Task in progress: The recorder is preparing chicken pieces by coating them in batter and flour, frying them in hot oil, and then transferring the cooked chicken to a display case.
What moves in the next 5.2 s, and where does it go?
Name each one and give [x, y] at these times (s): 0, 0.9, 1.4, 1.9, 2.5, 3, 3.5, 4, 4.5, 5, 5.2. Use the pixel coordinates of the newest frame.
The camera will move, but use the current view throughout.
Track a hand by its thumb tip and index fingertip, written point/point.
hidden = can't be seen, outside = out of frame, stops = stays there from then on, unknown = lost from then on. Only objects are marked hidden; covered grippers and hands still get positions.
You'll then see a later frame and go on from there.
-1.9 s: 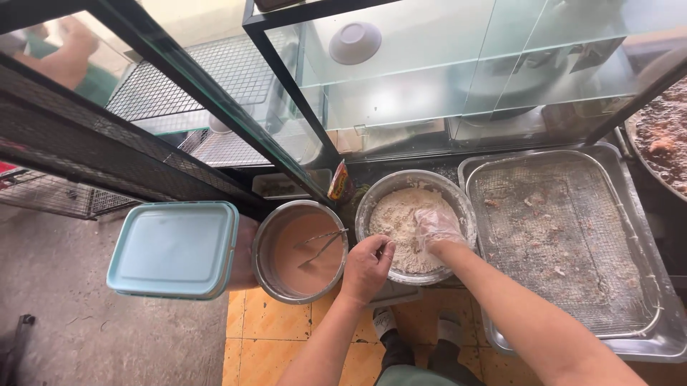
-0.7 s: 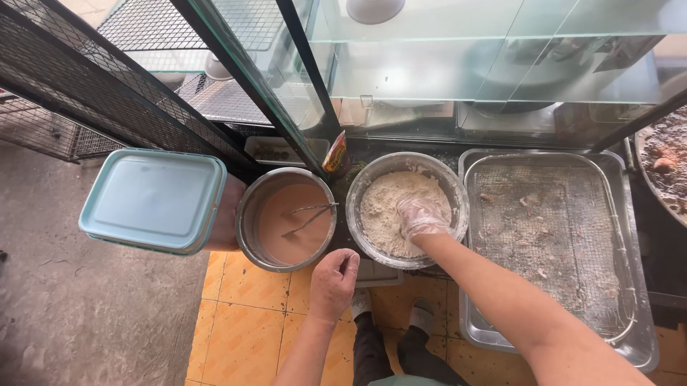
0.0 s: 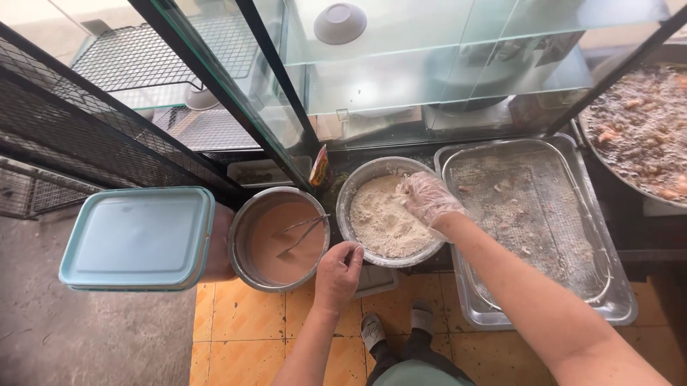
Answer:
flour-coated chicken piece: [408, 190] [399, 223] [616, 171] outside hidden hidden hidden hidden hidden hidden hidden
clear plastic glove: hidden hidden hidden hidden hidden [411, 228] [401, 226] [391, 215] [397, 220] [402, 229] [402, 229]
left hand: [362, 251]/[360, 250] [397, 230]/[394, 231] [509, 192]/[504, 195] [511, 202]/[505, 204] [508, 215]/[502, 215] [386, 219]/[391, 215] [359, 187]/[358, 188] [360, 202]/[360, 179] [472, 276]/[462, 279] [494, 380]/outside outside
right hand: [403, 203]/[404, 187] [392, 223]/[393, 221] [607, 169]/[611, 166] outside [682, 152]/[668, 148] [406, 243]/[392, 218] [401, 251]/[390, 223] [483, 260]/[479, 251] [545, 305]/[534, 294] [569, 370]/[556, 362] outside

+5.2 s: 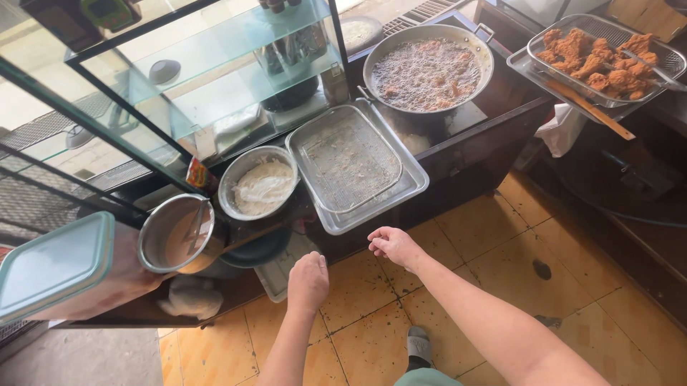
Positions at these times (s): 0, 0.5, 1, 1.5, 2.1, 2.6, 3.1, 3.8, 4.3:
plastic container with light blue lid: [62, 268] [62, 268] [62, 268] [62, 268] [62, 268] [80, 267] [92, 264] [96, 264] [89, 263]
black-framed sliding mesh door: [48, 198] [48, 198] [48, 198] [48, 198] [48, 198] [48, 198] [48, 198] [88, 143] [138, 125]
left hand: [323, 256]/[319, 266] [292, 352]/[286, 350] [265, 348]/[254, 338] [222, 316]/[218, 313] [29, 320]/[20, 329] [3, 300]/[26, 307] [9, 298]/[23, 304] [9, 299]/[24, 306] [4, 303]/[20, 310]
right hand: [373, 240]/[369, 241] [343, 315]/[339, 312] [325, 298]/[322, 298] [289, 255]/[287, 259] [171, 263]/[173, 264] [93, 246]/[112, 243] [122, 210]/[146, 205] [132, 159]/[130, 184] [107, 211]/[127, 213]

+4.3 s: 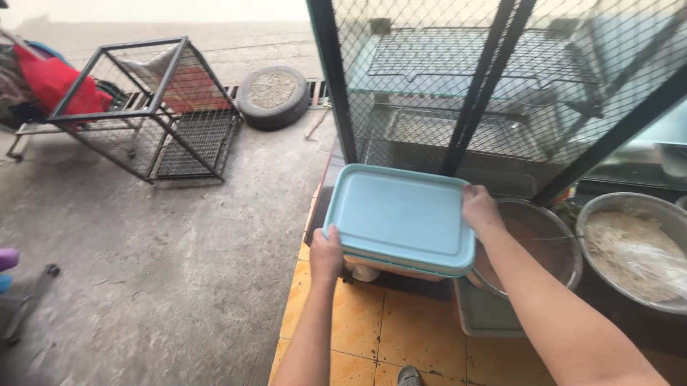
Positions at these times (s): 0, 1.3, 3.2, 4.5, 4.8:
plastic container with light blue lid: [400, 221] [394, 241] outside hidden hidden
left hand: [331, 225]/[329, 233] [316, 219]/[317, 230] [575, 295]/[550, 298] unknown
right hand: [467, 183]/[468, 191] [469, 211]/[469, 215] outside unknown

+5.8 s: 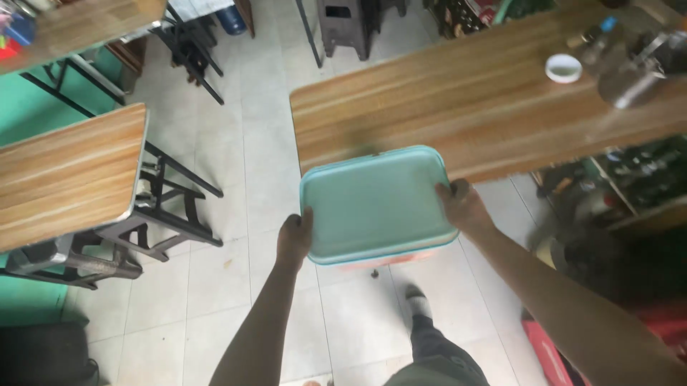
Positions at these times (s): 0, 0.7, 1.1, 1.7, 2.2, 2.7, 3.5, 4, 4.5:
plastic container with light blue lid: [378, 206] [369, 134] [366, 125] hidden hidden hidden hidden hidden hidden
left hand: [308, 205]/[306, 227] [313, 145]/[308, 160] [263, 213]/[260, 215] outside outside outside unknown
right hand: [436, 180]/[447, 187] [412, 114]/[424, 120] [387, 113]/[386, 113] outside outside outside outside unknown

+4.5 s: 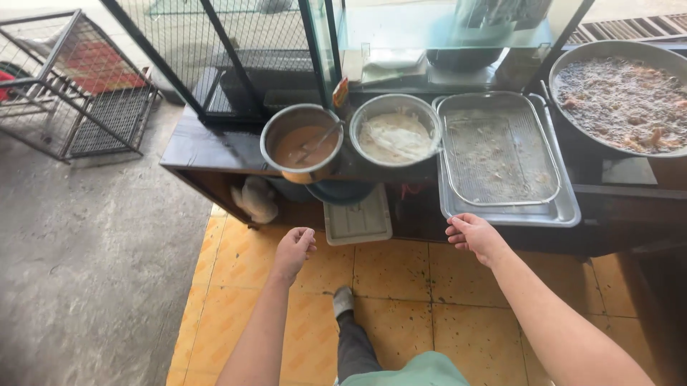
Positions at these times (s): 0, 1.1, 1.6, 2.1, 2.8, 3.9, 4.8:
steel bowl of batter: [303, 142] [303, 143] [302, 140] [301, 149] [423, 229] outside hidden
batter-coated metal tongs: [320, 140] [320, 140] [320, 140] [320, 140] [426, 237] outside hidden
left hand: [311, 231]/[313, 234] [284, 171]/[287, 175] [293, 163]/[286, 164] [284, 178]/[288, 172] [381, 252]/[384, 233] outside unknown
right hand: [454, 219]/[448, 224] [411, 166]/[408, 169] [407, 182]/[404, 187] [439, 207]/[435, 211] [470, 281]/[471, 278] outside unknown

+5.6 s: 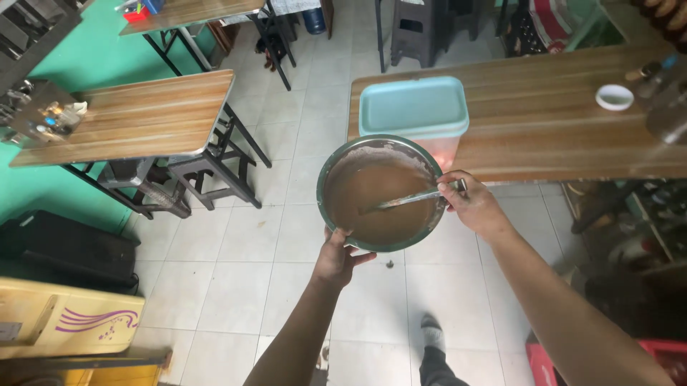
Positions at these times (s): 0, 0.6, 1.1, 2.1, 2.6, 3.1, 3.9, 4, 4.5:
steel bowl of batter: [382, 193] [413, 109] [417, 104] hidden hidden hidden hidden hidden hidden
batter-coated metal tongs: [413, 198] [430, 107] [428, 103] hidden hidden hidden hidden hidden hidden
left hand: [349, 223]/[344, 213] [383, 121]/[377, 127] [355, 138]/[345, 149] outside outside outside unknown
right hand: [440, 185]/[442, 182] [454, 91]/[457, 94] [459, 87]/[468, 79] [189, 360]/[196, 363] outside outside outside outside outside

